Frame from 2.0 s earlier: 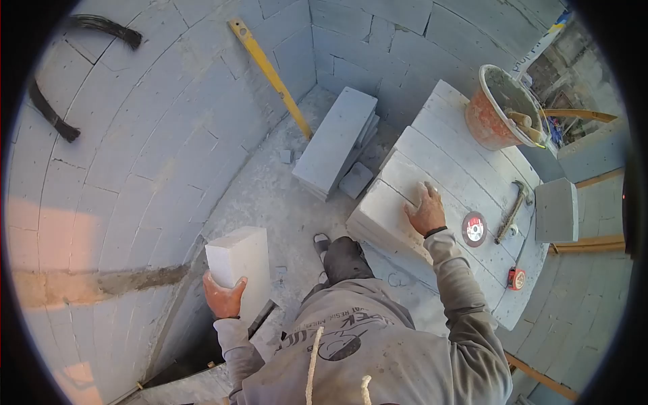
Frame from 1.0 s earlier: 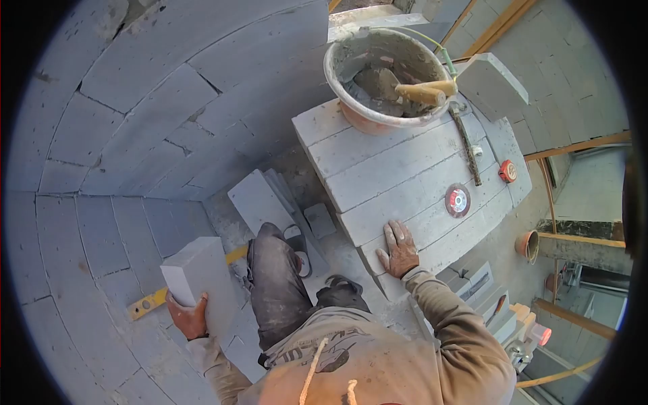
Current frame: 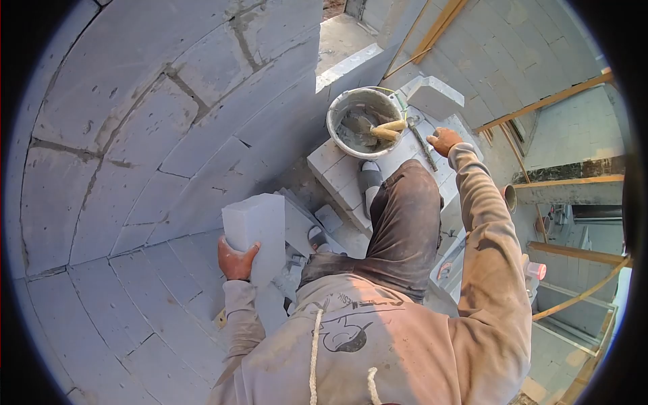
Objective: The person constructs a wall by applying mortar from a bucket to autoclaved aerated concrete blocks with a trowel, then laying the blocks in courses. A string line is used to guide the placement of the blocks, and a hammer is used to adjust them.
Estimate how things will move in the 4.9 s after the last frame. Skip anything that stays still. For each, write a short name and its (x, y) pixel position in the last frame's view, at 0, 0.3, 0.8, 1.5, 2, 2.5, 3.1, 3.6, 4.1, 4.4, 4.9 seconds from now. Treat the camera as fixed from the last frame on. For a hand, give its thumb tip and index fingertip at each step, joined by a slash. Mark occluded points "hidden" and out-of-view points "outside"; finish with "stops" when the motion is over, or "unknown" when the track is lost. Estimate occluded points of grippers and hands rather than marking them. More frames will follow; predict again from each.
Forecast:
cut grey aerated concrete block: (257, 233) (261, 263) (280, 231) (279, 236) (275, 233) (271, 232) (308, 183) (339, 219) (342, 238) (307, 252) (385, 250)
steel trowel with wooden handle: (371, 129) (370, 126) (365, 122) (356, 132) (359, 135) (392, 103) (439, 25) hidden hidden hidden hidden
left hand: (256, 246)/(228, 235) (262, 275)/(237, 268) (280, 245)/(255, 236) (280, 247)/(257, 238) (276, 246)/(253, 236) (273, 241)/(250, 232) (312, 188)/(263, 184) (370, 232)/(305, 265) (380, 229)/(325, 276) (347, 254)/(311, 321) (418, 238)/(392, 300)
right hand: (428, 139)/(436, 136) (376, 130)/(381, 129) (372, 128)/(375, 126) (356, 137)/(360, 137) (364, 140)/(367, 141) (418, 112)/(415, 118) (484, 31)/(474, 32) unknown

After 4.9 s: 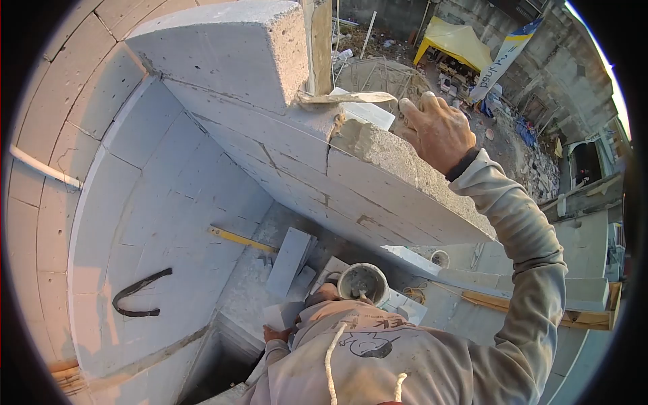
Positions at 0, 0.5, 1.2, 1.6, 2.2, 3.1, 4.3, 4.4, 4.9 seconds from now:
cut grey aerated concrete block: (282, 317) (284, 306) (287, 301) (280, 290) (277, 301) (268, 322) (273, 303) (274, 302) (289, 295)
steel trowel with wooden handle: (373, 98) (380, 111) (471, 207) (494, 209) (424, 171) (296, 148) (269, 195) (268, 231) (388, 292)
left hand: (291, 328)/(263, 326) (291, 319)/(267, 316) (290, 316)/(267, 308) (282, 303)/(256, 294) (279, 309)/(250, 300) (273, 336)/(254, 327) (278, 320)/(255, 310) (277, 316)/(255, 306) (287, 305)/(272, 286)
right hand: (406, 133)/(407, 110) (425, 136)/(428, 122) (491, 239)/(498, 226) (491, 248)/(487, 256) (412, 224)/(415, 216) (268, 222)/(283, 194) (274, 224)/(274, 246) (281, 259)/(289, 272) (388, 315)/(394, 307)

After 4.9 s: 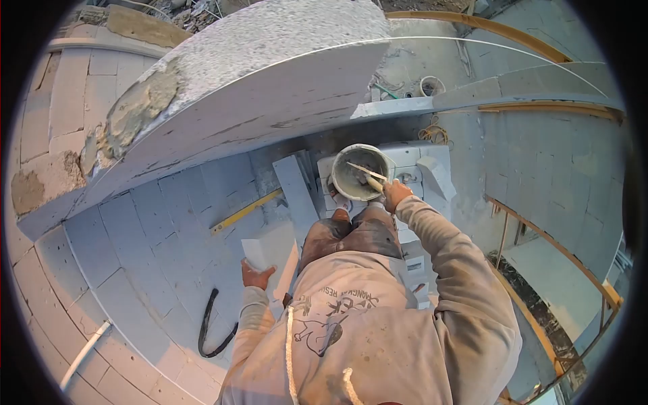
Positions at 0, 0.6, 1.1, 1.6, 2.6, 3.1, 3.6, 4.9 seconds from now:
cut grey aerated concrete block: (272, 255) (322, 220) (328, 219) (319, 244) (299, 293) (282, 279) (286, 282) (284, 272)
steel trowel with wooden handle: (371, 175) (369, 169) (358, 176) (372, 186) (62, 246) (92, 252) (75, 264) (122, 257)
left hand: (276, 267)/(254, 259) (320, 239)/(302, 222) (330, 236)/(311, 222) (319, 263)/(294, 250) (310, 302)/(290, 307) (295, 295)/(274, 297) (297, 294)/(279, 296) (297, 284)/(274, 287)
right hand: (387, 201)/(389, 187) (376, 172)/(377, 172) (369, 179)/(369, 179) (396, 195)/(391, 188) (100, 275)/(90, 258) (123, 284)/(121, 260) (108, 297)/(105, 273) (161, 283)/(152, 259)

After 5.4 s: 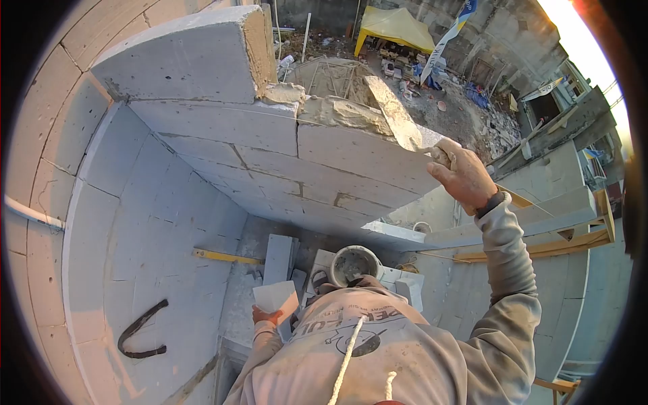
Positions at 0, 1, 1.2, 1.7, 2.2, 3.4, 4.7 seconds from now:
cut grey aerated concrete block: (275, 301) (286, 303) (287, 300) (315, 279) (375, 249) (426, 120) (369, 59)
steel trowel with wooden handle: (407, 134) (431, 145) (389, 262) (368, 266) hidden hidden hidden
left hand: (281, 313)/(251, 306) (292, 316)/(262, 312) (293, 312)/(260, 312) (299, 301)/(276, 291) (321, 276)/(323, 248) (385, 155)/(351, 92) (327, 107)/(335, 121)
right hand: (433, 169)/(440, 162) (454, 178)/(453, 166) (413, 266)/(412, 259) (375, 261)/(366, 250) (450, 216)/(407, 224) (474, 147)/(443, 133) (440, 107)/(438, 79)

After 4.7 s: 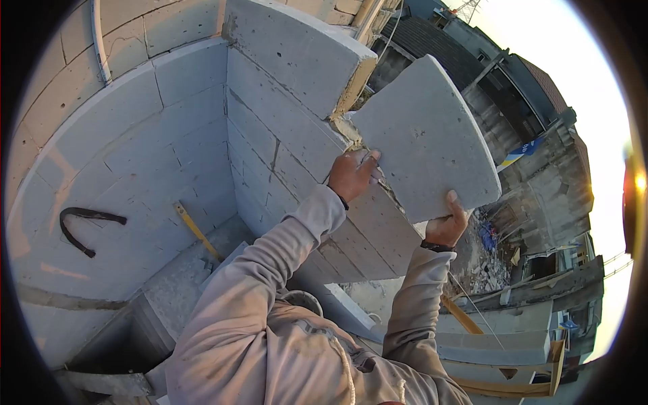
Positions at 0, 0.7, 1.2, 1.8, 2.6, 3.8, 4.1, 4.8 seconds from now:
cut grey aerated concrete block: (425, 140) (402, 130) (400, 128) (402, 133) (403, 136) (392, 131) stops
left hand: (378, 155)/(376, 169) (363, 153)/(363, 164) (355, 143)/(352, 157) (380, 70)/(380, 61) (383, 67)/(384, 63) (407, 55)/(388, 63) stops
right hand: (454, 196)/(463, 179) (430, 174)/(444, 155) (426, 169)/(440, 151) (422, 170)/(443, 157) (418, 171)/(446, 158) stops

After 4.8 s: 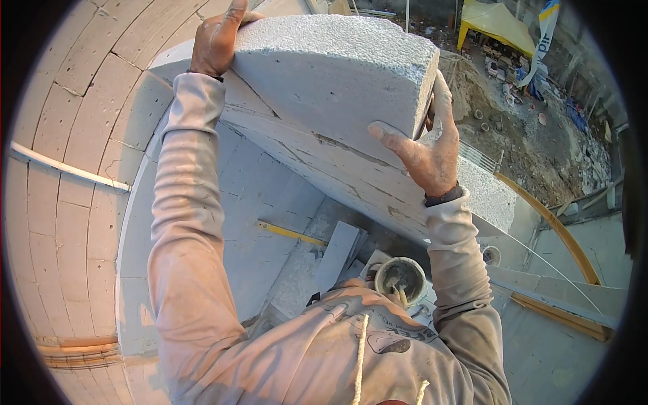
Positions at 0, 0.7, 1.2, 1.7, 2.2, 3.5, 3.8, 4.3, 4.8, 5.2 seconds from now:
thin white string line: (506, 234) (506, 234) (506, 234) (506, 234) (506, 234) (566, 272) (533, 217) (524, 231) (564, 262) (570, 271)
left hand: (242, 3)/(262, 20) (244, 3)/(261, 19) (237, 5)/(259, 19) (237, 5)/(260, 18) (232, 9)/(258, 19) (240, 157)/(235, 148) (319, 192)/(326, 187) (401, 177)/(413, 184) (450, 197)/(450, 195) (472, 201)/(473, 199)
right hand: (372, 136)/(424, 68) (373, 136)/(424, 69) (373, 135)/(423, 69) (372, 136)/(426, 70) (378, 141)/(438, 77) unknown

